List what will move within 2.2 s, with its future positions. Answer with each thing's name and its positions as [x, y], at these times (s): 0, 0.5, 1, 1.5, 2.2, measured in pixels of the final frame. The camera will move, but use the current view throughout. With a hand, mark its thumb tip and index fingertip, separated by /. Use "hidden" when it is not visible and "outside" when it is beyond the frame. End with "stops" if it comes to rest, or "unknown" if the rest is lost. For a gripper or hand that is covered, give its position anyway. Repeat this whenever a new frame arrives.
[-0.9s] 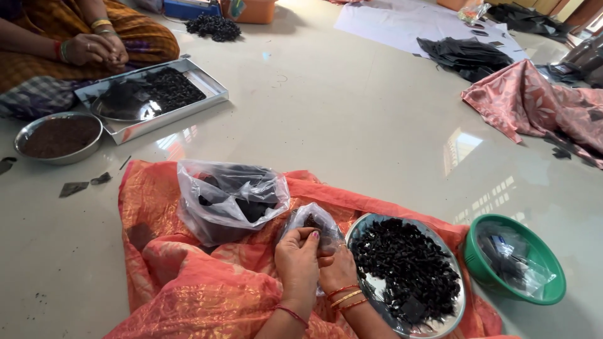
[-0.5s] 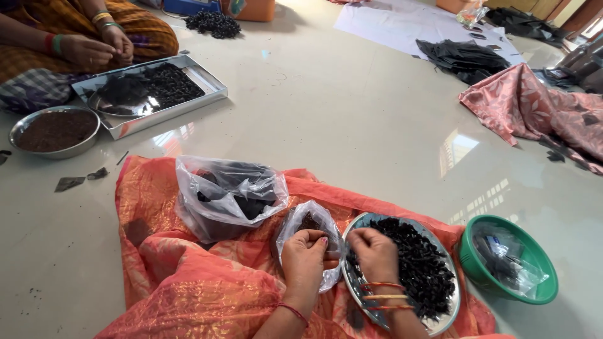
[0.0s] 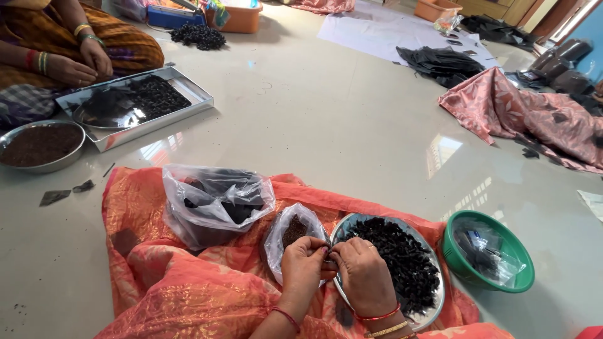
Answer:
small black wrapper piece: [329, 251] [340, 254] [339, 261] [343, 260] [348, 258]
left hand: [325, 246]/[328, 246] [327, 248]/[329, 246] [332, 251]/[331, 252] [337, 254]/[340, 256] [342, 256]/[346, 256]
right hand: [336, 256]/[336, 252] [352, 255]/[353, 249] [346, 269]/[346, 262] [349, 259]/[352, 257] [353, 261]/[355, 258]

